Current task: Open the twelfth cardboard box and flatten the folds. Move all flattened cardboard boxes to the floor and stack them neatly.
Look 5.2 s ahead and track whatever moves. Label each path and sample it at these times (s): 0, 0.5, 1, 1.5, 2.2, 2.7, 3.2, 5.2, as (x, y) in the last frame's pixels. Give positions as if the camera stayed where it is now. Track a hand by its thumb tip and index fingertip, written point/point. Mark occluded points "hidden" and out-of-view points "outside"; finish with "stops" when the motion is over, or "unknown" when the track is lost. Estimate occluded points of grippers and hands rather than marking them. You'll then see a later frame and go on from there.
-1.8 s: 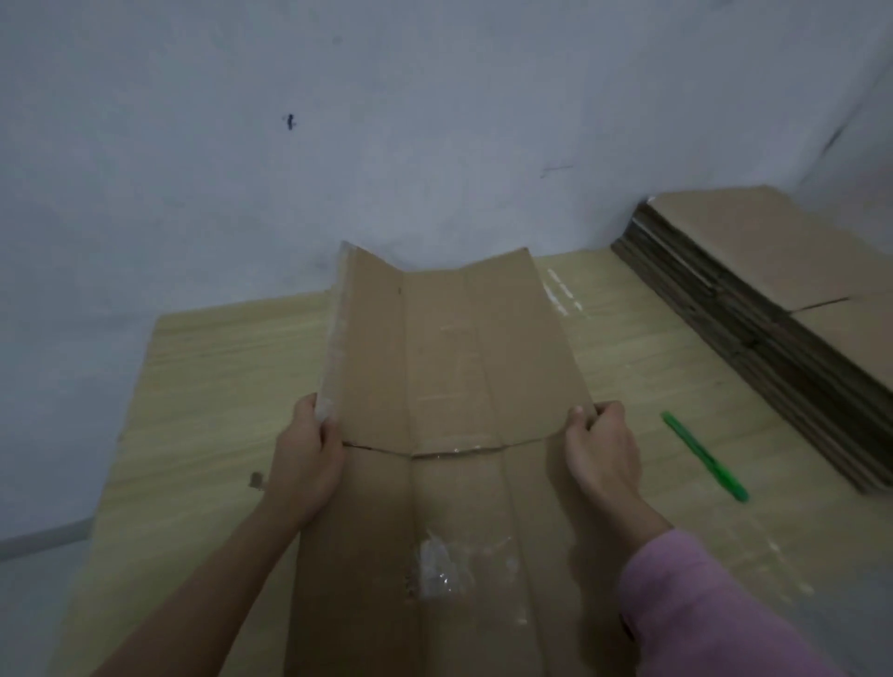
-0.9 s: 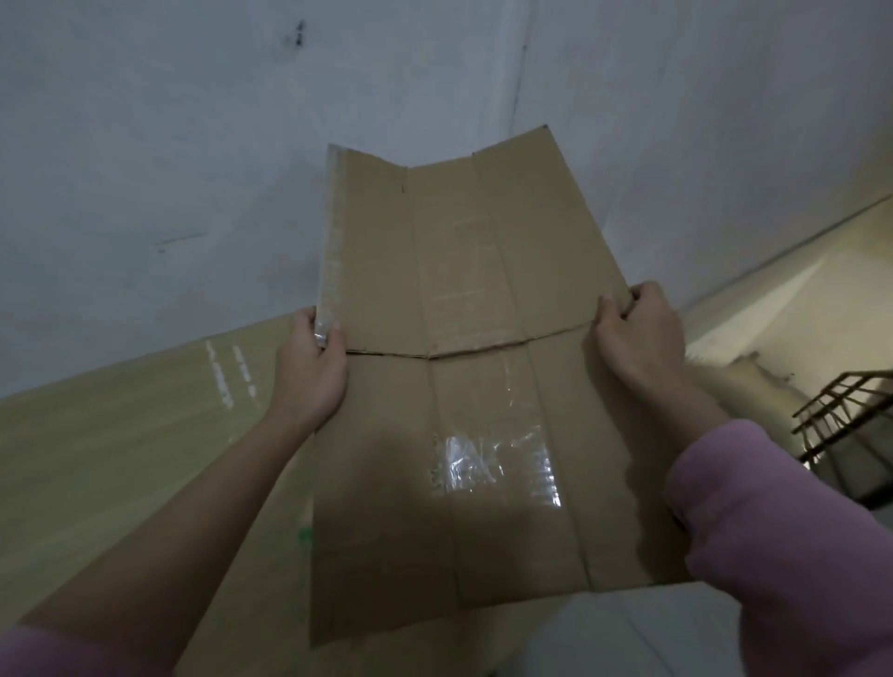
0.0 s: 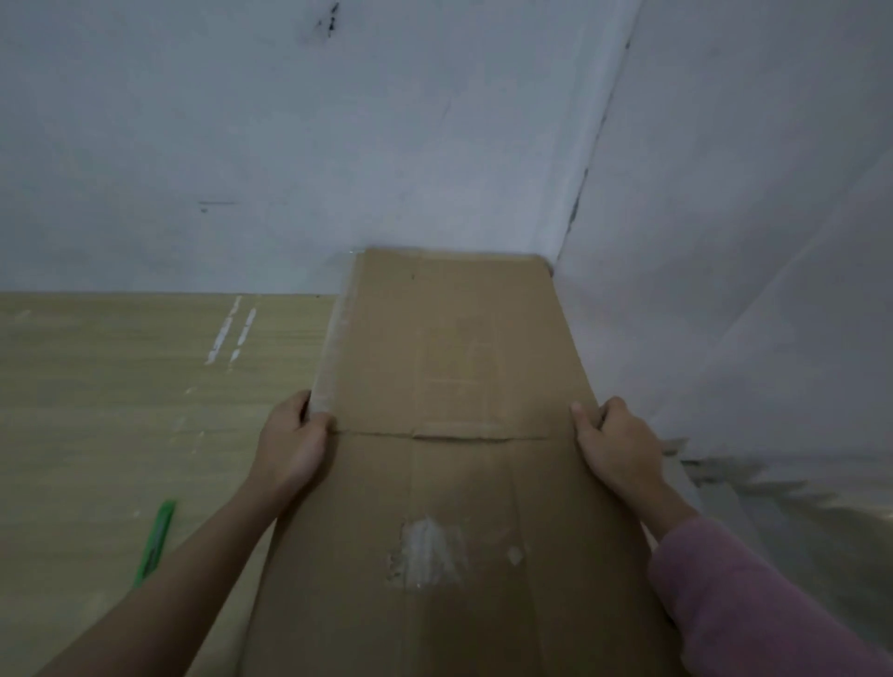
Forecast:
flattened cardboard box with clear tape: (460, 454) (467, 437) (464, 431) (451, 433) (427, 427) (433, 436) (423, 453) outside
stack of flattened cardboard boxes: hidden hidden hidden (451, 449) (428, 443) (436, 452) (428, 467) outside
left hand: (323, 412)/(335, 403) (341, 397)/(330, 397) (352, 353)/(336, 377) (368, 370)/(356, 400) (326, 366)/(341, 378) (335, 379)/(351, 405) (310, 386)/(313, 423) unknown
right hand: (579, 399)/(604, 420) (565, 406)/(589, 408) (554, 364)/(572, 366) (525, 371)/(542, 396) (509, 381)/(518, 409) (512, 387)/(514, 412) (505, 396)/(509, 417) outside

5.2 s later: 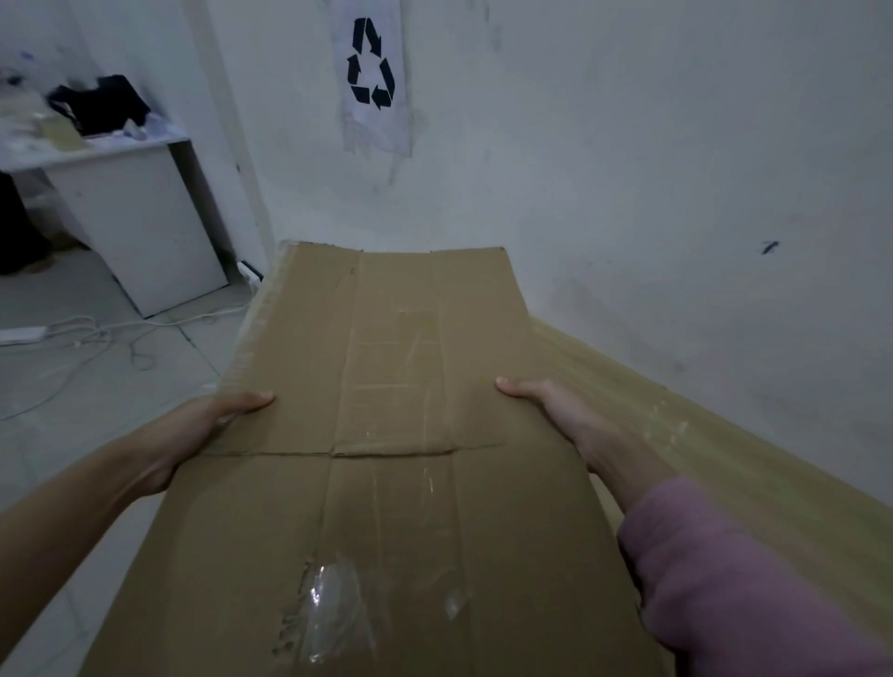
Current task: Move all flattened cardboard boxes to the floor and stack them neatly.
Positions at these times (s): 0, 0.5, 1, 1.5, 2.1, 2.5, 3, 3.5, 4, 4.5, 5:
flattened cardboard box with clear tape: (393, 458) (251, 362) (172, 329) (179, 239) (203, 289) (263, 380) (304, 429) (315, 446) stops
stack of flattened cardboard boxes: (393, 472) (248, 372) (167, 336) (174, 245) (198, 293) (259, 384) (301, 432) (312, 449) stops
right hand: (492, 385)/(488, 399) (325, 318)/(342, 339) (195, 283)/(232, 304) (218, 218)/(240, 237) (231, 292)/(255, 310) (294, 390)/(310, 397) (329, 432)/(344, 436) (344, 446)/(348, 455) (351, 440)/(368, 448) (351, 439)/(361, 452) (369, 434)/(375, 446)

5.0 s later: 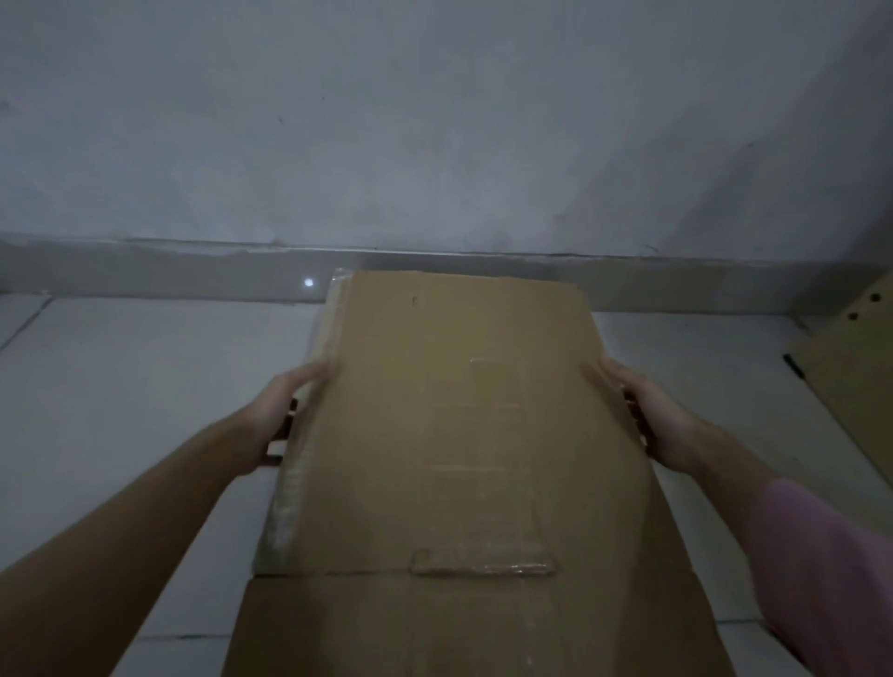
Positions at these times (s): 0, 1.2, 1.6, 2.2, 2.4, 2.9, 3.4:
flattened cardboard box with clear tape: (474, 523) (476, 565) (476, 589) outside (467, 654) (464, 591) (468, 518)
stack of flattened cardboard boxes: (474, 537) (479, 590) (477, 619) outside outside (461, 624) (469, 557)
left hand: (333, 359)/(336, 411) (342, 584)/(304, 520) (342, 626)/(338, 617) outside outside outside outside
right hand: (589, 354)/(573, 389) (606, 543)/(598, 519) (624, 591)/(618, 568) outside outside outside outside

